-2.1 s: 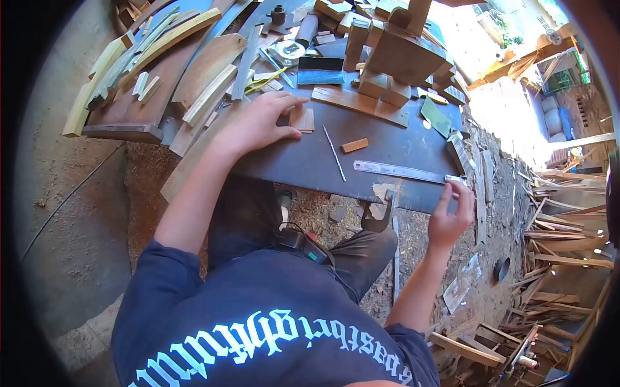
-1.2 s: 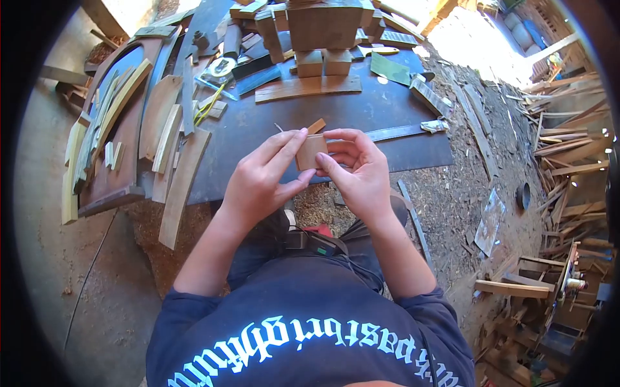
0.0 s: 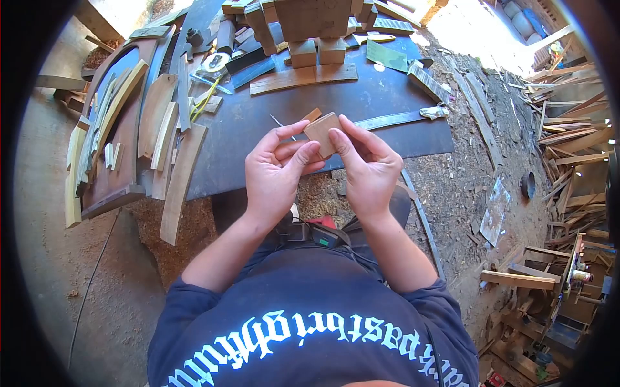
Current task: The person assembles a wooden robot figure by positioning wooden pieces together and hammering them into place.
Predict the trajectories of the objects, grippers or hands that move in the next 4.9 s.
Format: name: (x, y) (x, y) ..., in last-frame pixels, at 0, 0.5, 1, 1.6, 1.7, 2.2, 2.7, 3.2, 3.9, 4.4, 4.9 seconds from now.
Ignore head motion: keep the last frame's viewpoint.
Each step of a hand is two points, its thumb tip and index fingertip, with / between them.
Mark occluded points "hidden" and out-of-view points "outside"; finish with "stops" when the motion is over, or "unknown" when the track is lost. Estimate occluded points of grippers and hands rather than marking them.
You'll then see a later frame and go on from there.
thin square wooden piece: (325, 134) (324, 137) (360, 135) (401, 163) (399, 164) (403, 149) (414, 165) (432, 187) (423, 209) (414, 200) (407, 189)
wooden robot figure: (313, 18) (313, 18) (313, 18) (312, 12) (313, 11) outside (275, 74) (287, 95) (283, 105) (290, 109) (300, 115)
left hand: (313, 145)/(308, 122) (314, 147)/(307, 129) (329, 132)/(306, 94) (299, 14)/outside (295, 13)/outside outside (242, 91)/(273, 83) (258, 114)/(286, 115) (252, 127)/(285, 125) (250, 129)/(283, 126) (262, 137)/(310, 131)
right hand: (334, 136)/(340, 117) (332, 135)/(336, 120) (361, 141)/(368, 123) (404, 168)/(410, 157) (403, 168)/(408, 157) (410, 155)/(414, 141) (430, 176)/(425, 141) (433, 189)/(450, 177) (409, 222)/(440, 209) (397, 230)/(416, 218) (384, 216)/(397, 215)

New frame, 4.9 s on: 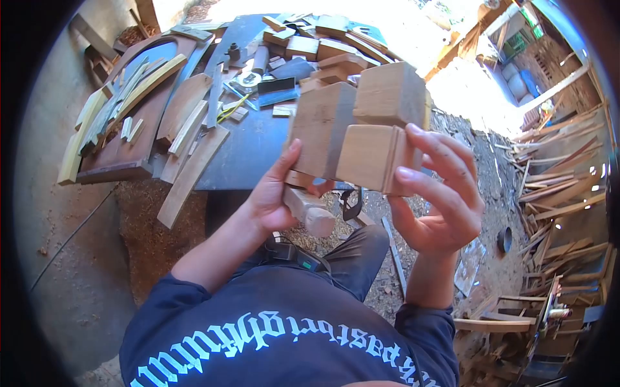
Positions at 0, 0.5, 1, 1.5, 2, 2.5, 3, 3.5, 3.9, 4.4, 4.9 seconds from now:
thin square wooden piece: (401, 162) (355, 198) (315, 229) (284, 252) (282, 192) (268, 146) (254, 142) (268, 148) (265, 144) (270, 153) (268, 149)
wooden robot figure: (325, 131) (344, 186) (317, 260) (274, 218) (269, 180) (251, 170) (241, 169) (242, 161) stops
left hand: (295, 139)/(326, 147) (316, 198)/(345, 205) (285, 263)/(314, 270) (265, 211)/(286, 224) (253, 179)/(276, 193) (215, 177)/(256, 181) (262, 190)/(223, 129) (272, 183)/(250, 129) (271, 180)/(248, 124) (203, 121)/(204, 105) (200, 133)/(201, 130)
right hand: (385, 187)/(397, 167) (414, 252)/(449, 237) (352, 386)/(369, 361) (261, 282)/(274, 255) (253, 232)/(275, 188) (271, 167)/(264, 137) (274, 157)/(246, 135) (285, 168)/(262, 143) (279, 163)/(264, 134) (285, 178)/(274, 150) (281, 178)/(271, 146)

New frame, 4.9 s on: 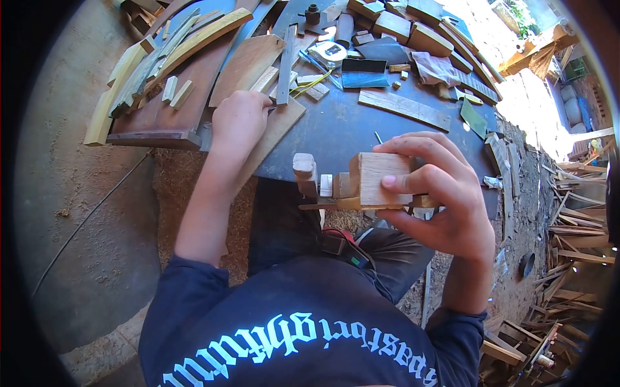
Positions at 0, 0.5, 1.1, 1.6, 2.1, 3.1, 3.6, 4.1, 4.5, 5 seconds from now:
wooden robot figure: (351, 186) (362, 194) (370, 200) (383, 210) (395, 201) (390, 207) (384, 205) (385, 206) (389, 208) (391, 206)
small nail: hidden hidden hidden hidden hidden hidden (358, 169) (372, 158) (385, 155) hidden
left hand: (268, 108)/(268, 103) (270, 108)/(268, 107) (343, 171)/(357, 156) (366, 173)/(378, 163) (368, 182)/(375, 173) (359, 182)/(368, 176) (343, 174)/(333, 158) (364, 168)/(363, 151) (370, 163)/(380, 147) (381, 159)/(401, 139)
right hand: (388, 214)/(397, 185) (395, 211)/(402, 186) (394, 200)/(394, 179) (396, 203)/(401, 185) (393, 210)/(417, 173) (406, 202)/(415, 181) (404, 198)/(412, 178) (402, 198)/(411, 174) (404, 199)/(412, 174) (405, 193)/(411, 168)

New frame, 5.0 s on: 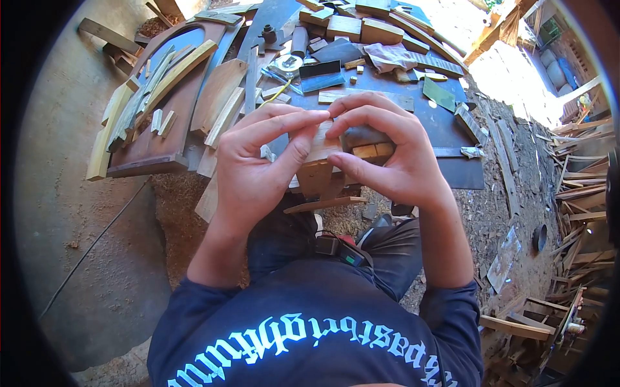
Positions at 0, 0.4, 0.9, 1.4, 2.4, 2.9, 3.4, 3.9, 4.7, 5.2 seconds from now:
thin square wooden piece: (320, 142) (323, 143) (326, 144) (325, 140) (333, 155) (333, 159) (334, 162) (332, 160) (333, 163) (330, 134)
wooden robot figure: (334, 176) (336, 177) (337, 178) (355, 164) stops
left hand: (309, 134)/(321, 112) (311, 132)/(316, 109) (311, 137)/(317, 117) (311, 135)/(316, 117) (315, 152)/(321, 138) (316, 157)/(323, 144) (319, 163)/(324, 147) (320, 169)/(327, 145) (316, 163)/(323, 151) (320, 160)/(320, 137)
right hand: (338, 159)/(338, 134) (337, 160)/(339, 137) (338, 162)/(344, 126) (382, 149)/(419, 69) (484, 135)/(483, 122) (468, 129)/(470, 111) (467, 120)/(469, 103) (407, 149)/(409, 142) (441, 89)/(440, 85) (445, 46)/(448, 39)

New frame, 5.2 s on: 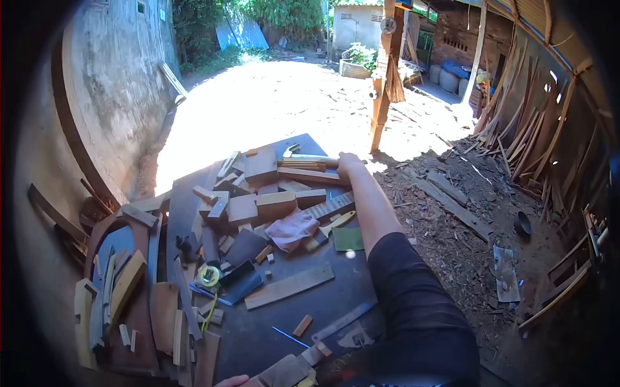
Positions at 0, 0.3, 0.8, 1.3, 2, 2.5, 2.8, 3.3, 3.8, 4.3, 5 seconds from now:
thin square wooden piece: (252, 383) outside outside outside outside outside outside outside outside outside (269, 360)
wooden robot figure: (288, 372) (288, 372) (288, 372) (288, 372) (288, 372) (288, 372) (288, 372) (284, 380) (285, 380) (293, 386) (401, 304)
claw hammer with wooden handle: (315, 159) (313, 154) (377, 131) outside outside outside (347, 360) (315, 348) (317, 345) (343, 358) (518, 294)
small nail: hidden hidden hidden hidden outside outside outside (240, 385) (238, 381) outside hidden
left hand: outside outside outside outside outside/(221, 379) outside/(228, 378) outside/(234, 381) outside/(225, 380) outside/(229, 379) outside (265, 356)/(264, 349)
right hand: (342, 168)/(342, 157) (334, 163)/(341, 155) (356, 125)/(358, 122) outside outside outside outside/(321, 350) (304, 386)/(289, 340) (306, 385)/(296, 345) outside/(325, 360) (452, 252)/(457, 166)

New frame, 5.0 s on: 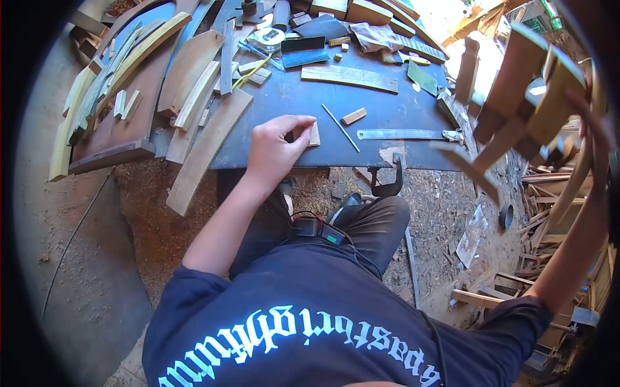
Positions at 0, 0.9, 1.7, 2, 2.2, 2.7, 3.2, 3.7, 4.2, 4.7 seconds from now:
claw hammer with wooden handle: (581, 160) (324, 25) (369, 136) (360, 152) (360, 153) (365, 155) (364, 156) (361, 157) (364, 164) (349, 163)
left hand: (308, 128)/(313, 118) (264, 137)/(275, 128) (299, 153)/(296, 127) (300, 152)/(295, 126) (300, 150)/(295, 125) (291, 142)/(301, 128) (298, 136)/(305, 126) (303, 138)/(312, 128) (305, 140)/(311, 120) (304, 141)/(305, 116)
right hand: (566, 91)/(575, 64) (315, 16)/(316, 9) (346, 131)/(349, 127) (337, 147)/(336, 143) (339, 146)/(338, 142) (347, 150)/(347, 148) (347, 149)/(345, 150) (341, 144)/(343, 149) (348, 157)/(351, 136) (342, 159)/(335, 132)

